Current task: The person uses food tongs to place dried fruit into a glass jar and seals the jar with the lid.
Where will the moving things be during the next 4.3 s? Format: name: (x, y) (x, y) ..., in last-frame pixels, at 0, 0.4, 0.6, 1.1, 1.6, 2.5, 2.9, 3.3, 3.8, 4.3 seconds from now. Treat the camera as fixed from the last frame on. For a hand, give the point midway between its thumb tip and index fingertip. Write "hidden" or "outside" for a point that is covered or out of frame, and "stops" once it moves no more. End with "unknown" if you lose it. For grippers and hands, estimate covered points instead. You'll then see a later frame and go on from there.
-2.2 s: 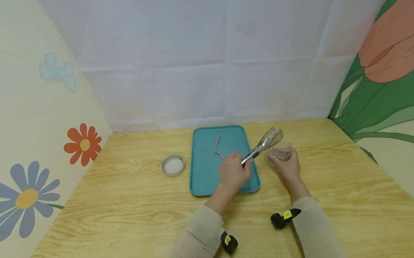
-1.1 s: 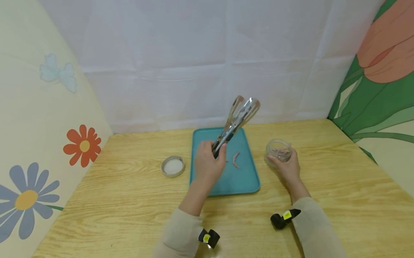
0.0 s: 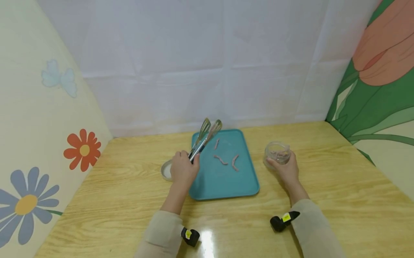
metal food tongs: (201, 141) (203, 146) (205, 147) (207, 151) (207, 152) (207, 153) (207, 150) (211, 143) (215, 136) (223, 132)
short pink dried fruit strip: (217, 144) (217, 144) (217, 144) (217, 144) (216, 143) (218, 141) (219, 135) (227, 125) (233, 115) (243, 109)
left hand: (186, 157) (188, 159) (190, 160) (192, 160) (192, 163) (191, 165) (191, 163) (195, 158) (199, 153) (205, 151)

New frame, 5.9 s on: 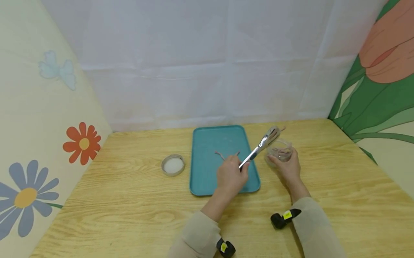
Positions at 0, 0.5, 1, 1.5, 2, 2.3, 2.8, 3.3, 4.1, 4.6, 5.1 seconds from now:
metal food tongs: (257, 149) (262, 155) (264, 155) (264, 155) (263, 154) (262, 153) (258, 149) (245, 143) (219, 143) (206, 148) (201, 152)
short pink dried fruit strip: (281, 130) (285, 140) (287, 141) (287, 145) hidden hidden hidden hidden hidden hidden hidden
left hand: (238, 166) (242, 170) (244, 169) (244, 168) (243, 168) (243, 168) (239, 164) (227, 160) (202, 161) (188, 163) (182, 163)

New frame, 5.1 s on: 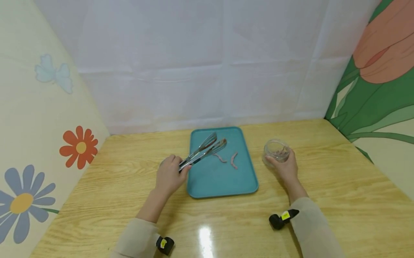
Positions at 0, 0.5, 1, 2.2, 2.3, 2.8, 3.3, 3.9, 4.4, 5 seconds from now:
metal food tongs: (199, 153) (199, 154) (198, 156) (198, 162) (198, 162) (198, 163) (197, 163) (196, 158) (197, 147) (213, 135)
wavy pink dried fruit strip: (220, 158) (220, 158) (220, 158) (218, 157) (218, 157) (216, 158) (212, 159) (211, 153) (211, 139) (225, 127)
left hand: (179, 165) (177, 164) (176, 163) (177, 173) (177, 173) (178, 174) (177, 174) (177, 171) (178, 162) (193, 152)

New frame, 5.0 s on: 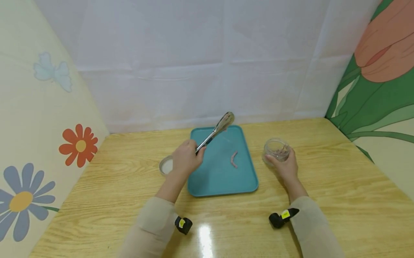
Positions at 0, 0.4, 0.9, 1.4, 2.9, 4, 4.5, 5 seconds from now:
metal food tongs: (213, 134) (227, 129) (242, 129) (254, 135) (264, 151) (261, 141) (247, 138) (231, 138)
wavy pink dried fruit strip: (226, 125) (242, 118) (258, 118) (270, 125) (278, 145) hidden hidden hidden
left hand: (193, 151) (207, 146) (221, 145) (233, 151) (243, 163) (241, 158) (229, 155) (214, 155)

